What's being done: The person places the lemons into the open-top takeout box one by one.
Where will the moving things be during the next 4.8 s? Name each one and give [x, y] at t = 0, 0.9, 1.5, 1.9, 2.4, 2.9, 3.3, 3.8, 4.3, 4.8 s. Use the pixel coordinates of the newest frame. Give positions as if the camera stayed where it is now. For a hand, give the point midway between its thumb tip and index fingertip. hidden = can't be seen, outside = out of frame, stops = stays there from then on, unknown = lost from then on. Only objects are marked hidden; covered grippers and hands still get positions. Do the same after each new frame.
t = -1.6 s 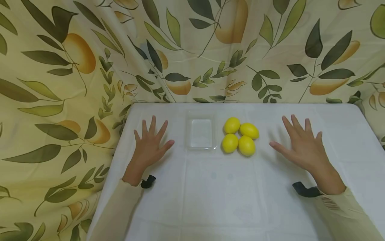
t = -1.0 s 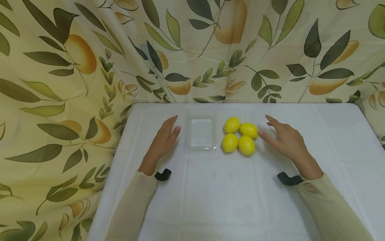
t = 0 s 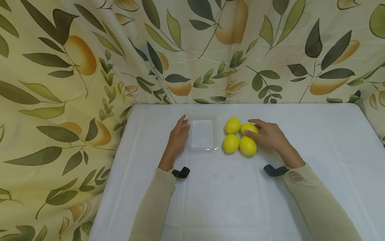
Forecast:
yellow lemon: [250, 131] [252, 125] [234, 117] [223, 114] [211, 116] [202, 116] [196, 119] [197, 119] [198, 123] [198, 123]
right hand: [254, 126] [255, 121] [238, 114] [228, 111] [214, 113] [206, 114] [201, 116] [201, 118] [203, 117] [214, 113]

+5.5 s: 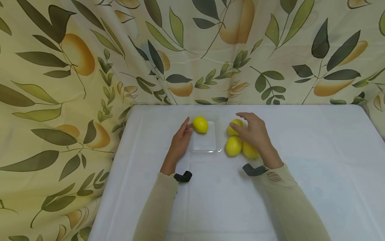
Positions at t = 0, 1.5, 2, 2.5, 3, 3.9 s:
yellow lemon: [236, 127] [235, 127] [235, 123] [225, 118] [217, 119] [211, 121]
right hand: [240, 119] [239, 124] [239, 120] [229, 116] [219, 117] [215, 117]

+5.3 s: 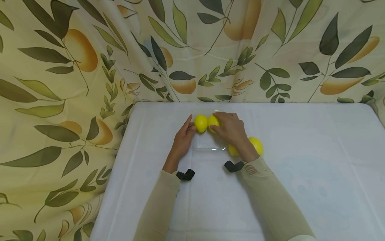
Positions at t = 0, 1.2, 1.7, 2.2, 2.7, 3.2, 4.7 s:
yellow lemon: [255, 147] [255, 147] [255, 147] [255, 147] [255, 148] [255, 147] [218, 132]
right hand: [218, 120] [232, 113] [249, 119] [261, 134] [260, 145] [260, 147] [223, 132]

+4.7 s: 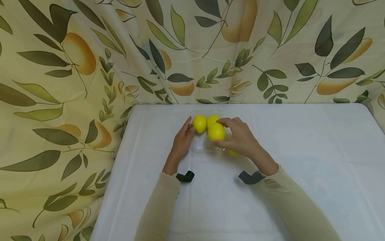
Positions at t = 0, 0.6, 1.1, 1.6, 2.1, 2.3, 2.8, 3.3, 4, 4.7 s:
yellow lemon: [217, 133] [205, 138] [202, 138] stops
yellow lemon: [233, 151] [233, 151] [233, 151] [233, 151] [233, 151] [233, 151] [233, 151] [234, 148] [236, 144] [217, 134]
right hand: [221, 133] [209, 137] [207, 138] [205, 139] [209, 137] [214, 136] [237, 134] [241, 142] [241, 140] [222, 131]

